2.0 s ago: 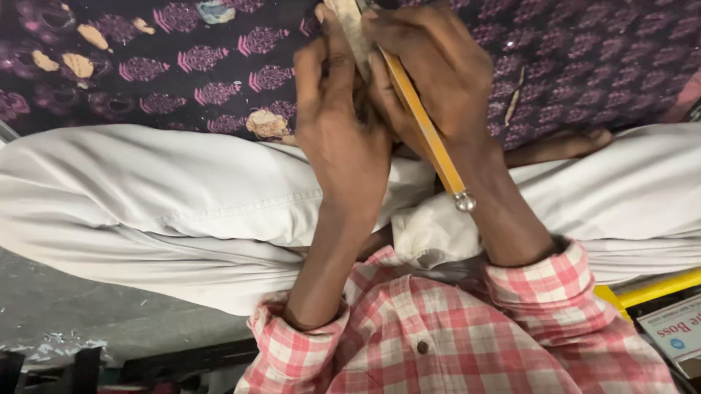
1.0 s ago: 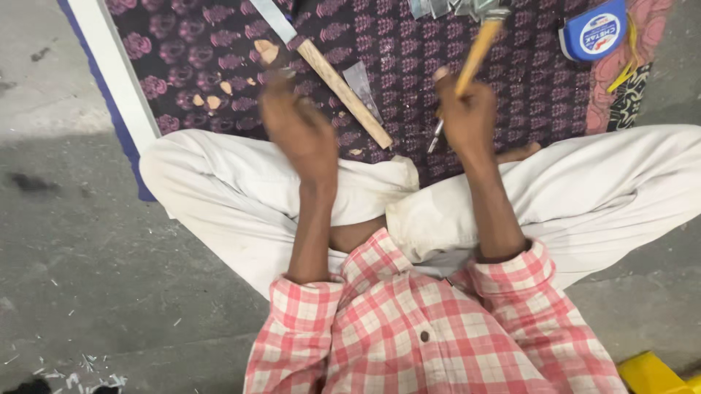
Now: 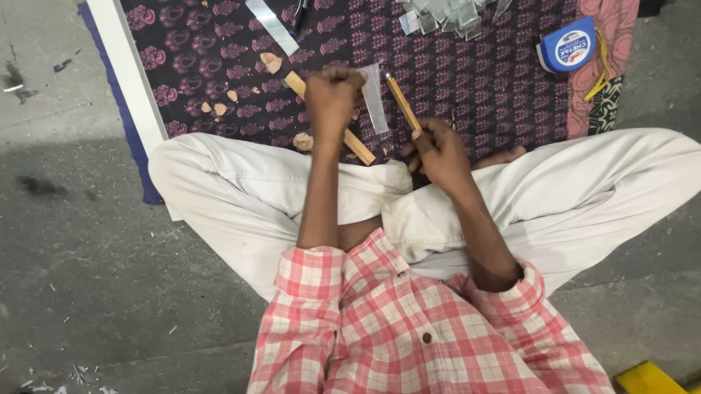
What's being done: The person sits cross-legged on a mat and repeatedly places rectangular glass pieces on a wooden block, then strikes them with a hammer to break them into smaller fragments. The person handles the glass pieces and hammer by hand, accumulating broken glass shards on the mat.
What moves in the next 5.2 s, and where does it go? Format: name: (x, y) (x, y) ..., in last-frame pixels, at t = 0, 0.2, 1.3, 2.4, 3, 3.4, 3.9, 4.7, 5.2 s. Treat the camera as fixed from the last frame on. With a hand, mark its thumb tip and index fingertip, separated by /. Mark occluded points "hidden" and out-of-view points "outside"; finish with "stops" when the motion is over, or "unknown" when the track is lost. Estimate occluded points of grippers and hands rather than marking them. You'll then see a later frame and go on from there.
yellow glass cutter with metal ball end: (407, 113) (402, 117) (401, 110) (402, 111) (402, 117) (409, 107) (415, 100) (421, 98) (410, 121)
clear tapered glass strip: (373, 98) (376, 96) (380, 93) (373, 80) (370, 78) (376, 82) stops
left hand: (361, 80)/(360, 78) (362, 71)/(365, 71) (367, 68)/(367, 66) (357, 54)/(360, 53) (354, 53)/(359, 52) (360, 54)/(363, 53) stops
right hand: (416, 131)/(410, 131) (412, 135)/(402, 134) (413, 131)/(400, 125) (417, 134)/(396, 128) (420, 136)/(392, 133) (425, 129)/(397, 127) (428, 125)/(400, 120) (430, 119)/(405, 115) (426, 148)/(401, 142)

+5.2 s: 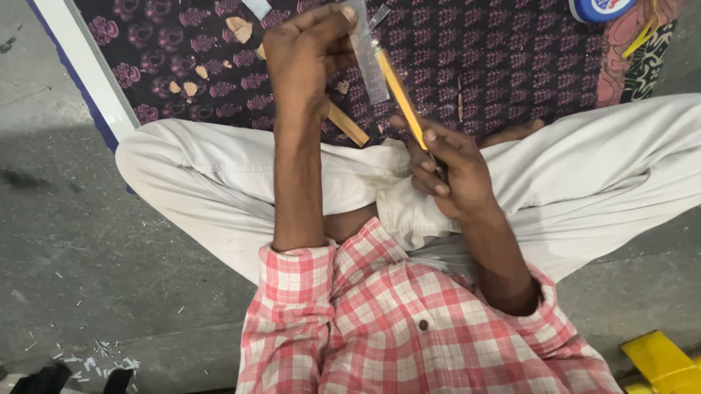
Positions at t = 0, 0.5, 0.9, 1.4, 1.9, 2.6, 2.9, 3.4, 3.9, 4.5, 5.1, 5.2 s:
yellow glass cutter with metal ball end: (405, 106) (417, 92) (431, 82) (466, 57) (442, 44) (445, 65) stops
wooden straightedge stick: (313, 95) (313, 95) (313, 95) (313, 95) (292, 98) (286, 107) (292, 100) (293, 93) (330, 81) (324, 82) (310, 83) (313, 83)
clear tapered glass strip: (367, 51) (363, 50) (362, 48) (373, 30) (366, 54) (366, 54) (364, 59) (331, 89) (359, 83) (367, 75) stops
left hand: (347, 10)/(352, 9) (341, 11)/(346, 8) (336, 11)/(341, 10) (342, 60)/(351, 56) (302, 79)/(287, 97) (289, 85)/(275, 94) (289, 77)/(281, 83) (291, 71)/(283, 73) (281, 102)/(302, 54) (310, 98)/(304, 68) (322, 103)/(315, 83) (323, 106)/(305, 71)
right hand: (428, 131)/(399, 122) (435, 126)/(404, 115) (447, 102)/(430, 95) (472, 75)/(450, 61) (450, 67)/(440, 55) (390, 9)/outside (403, 58)/(388, 31) (356, 89)/(353, 53) (355, 123)/(374, 105) (352, 116)/(354, 104) (334, 125)/(339, 106) (333, 132)/(339, 108)

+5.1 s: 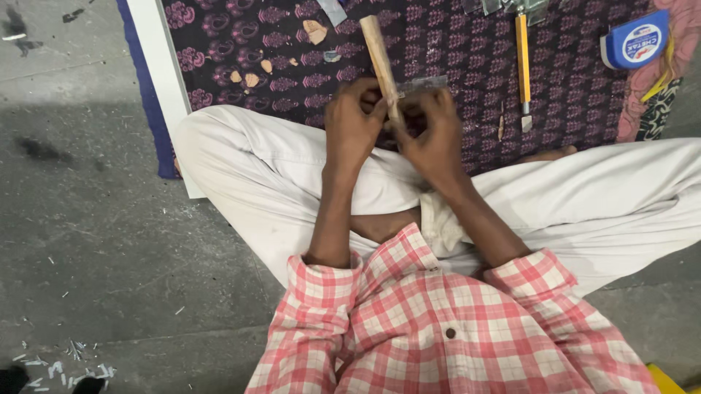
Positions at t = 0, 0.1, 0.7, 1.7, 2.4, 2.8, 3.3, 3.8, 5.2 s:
yellow glass cutter with metal ball end: (524, 68) (524, 68) (524, 68) (520, 70) (435, 114) (427, 109) (433, 119) (430, 113) (447, 122)
wooden straightedge stick: (384, 79) (383, 81) (397, 74) (392, 87) (394, 78) (399, 75) (407, 77) (408, 79) (417, 84)
left hand: (383, 101)/(380, 83) (380, 105)/(372, 72) (394, 118)/(389, 64) (383, 113)/(387, 55) (389, 112)/(387, 53) (395, 111)/(393, 55) (399, 113)/(400, 61) (396, 117)/(402, 63) (406, 106)/(414, 61)
right hand: (394, 121)/(405, 104) (389, 129)/(401, 107) (397, 118)/(407, 101) (507, 97)/(526, 90) (415, 106)/(419, 88) (415, 105)/(419, 86) (414, 109)/(418, 99) (415, 105)/(420, 88) (426, 107)/(432, 91)

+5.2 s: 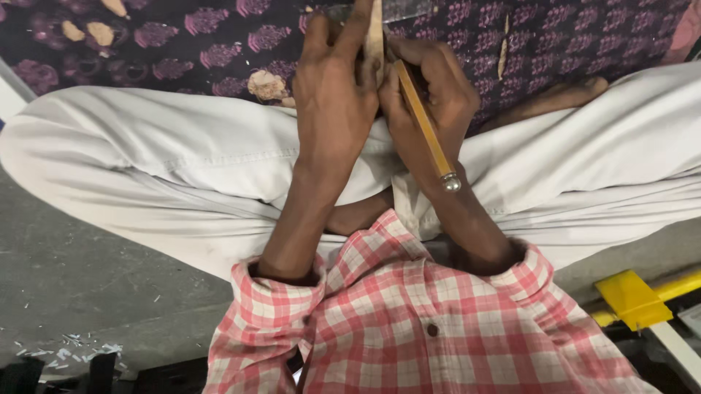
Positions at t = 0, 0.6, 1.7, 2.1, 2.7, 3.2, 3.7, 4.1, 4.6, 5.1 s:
yellow glass cutter with metal ball end: (421, 114) (424, 109) (409, 118) (425, 117) (436, 110) (463, 96) (446, 108) (438, 104) (434, 106) (446, 119)
wooden straightedge stick: (375, 27) (371, 42) (367, 54) (387, 43) (394, 44) (386, 52) (398, 35) (399, 27) (382, 22) (401, 32)
left hand: (364, 60)/outside (360, 64)/(364, 20) (363, 54)/(350, 34) (384, 46)/(387, 14) (391, 47)/(388, 27) (378, 70)/(372, 30) (384, 70)/(383, 29) (381, 67)/(384, 29) (390, 64)/(387, 21) (391, 79)/(398, 35)
right hand: (393, 62)/(399, 39) (387, 54)/(398, 37) (375, 76)/(384, 62) (401, 68)/(405, 57) (408, 60)/(415, 46) (414, 49)/(423, 34) (413, 52)/(427, 26) (406, 46)/(419, 24) (407, 42)/(413, 24) (419, 76)/(423, 59)

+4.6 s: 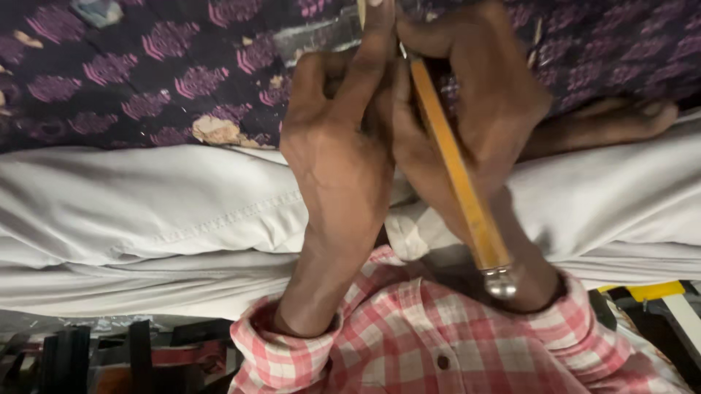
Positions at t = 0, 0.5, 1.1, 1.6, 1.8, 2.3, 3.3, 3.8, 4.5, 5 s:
yellow glass cutter with metal ball end: (451, 159) (464, 156) (534, 157) (427, 146) (423, 134) (424, 91) (387, 116) (378, 119) (409, 83) (403, 79)
wooden straightedge stick: (370, 20) (411, 54) outside stops
clear tapered glass strip: (334, 36) (334, 36) (331, 35) (326, 11) (324, 12) (306, 29) (319, 24) (323, 22) (314, 118) (301, 115)
left hand: (386, 77)/(378, 23) (389, 96)/(395, 41) (285, 80)/(242, 57) (264, 74)/(215, 8) (254, 83)/(197, 2) (248, 86)/(183, 1) (251, 88)/(180, 6) (249, 89)/(174, 6) (285, 35)/outside (296, 126)/(260, 112)
right hand: (410, 59)/(417, 38) (428, 103)/(434, 83) (466, 138)/(471, 113) (445, 195)/(423, 164) (429, 177)/(412, 142) (432, 151)/(424, 109) (411, 173)/(390, 128) (408, 179)/(386, 135) (430, 140)/(413, 107) (424, 137)/(403, 101)

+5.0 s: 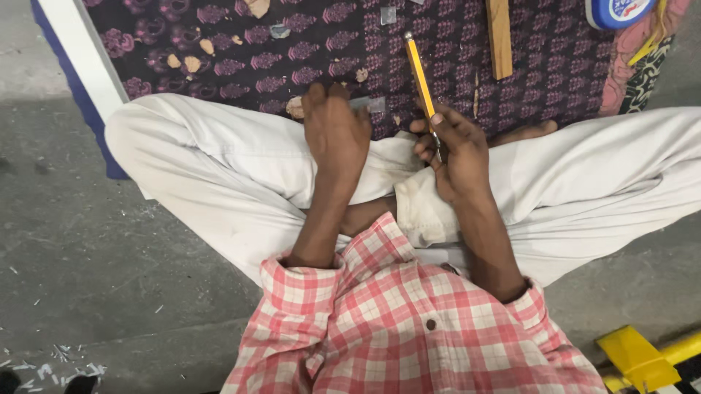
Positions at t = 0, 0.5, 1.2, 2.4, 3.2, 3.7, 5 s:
yellow glass cutter with metal ball end: (424, 92) (430, 129) (443, 91) (458, 97) stops
wooden straightedge stick: (499, 28) (499, 28) (499, 28) (499, 28) (499, 28) (499, 28) outside
clear tapered glass strip: (365, 105) (377, 65) (377, 53) (373, 68) hidden hidden hidden
bluish rectangular glass strip: outside outside outside outside outside outside (342, 42)
left hand: (362, 110)/(345, 96) (358, 76)/(340, 47) (377, 54)/(375, 44) (341, 60)/(344, 35) outside outside (327, 59)/(329, 15)
right hand: (436, 117)/(423, 104) (433, 151)/(437, 122) (444, 125)/(444, 105) (390, 34)/outside (391, 72)/(368, 27) outside (529, 53)/(581, 27)

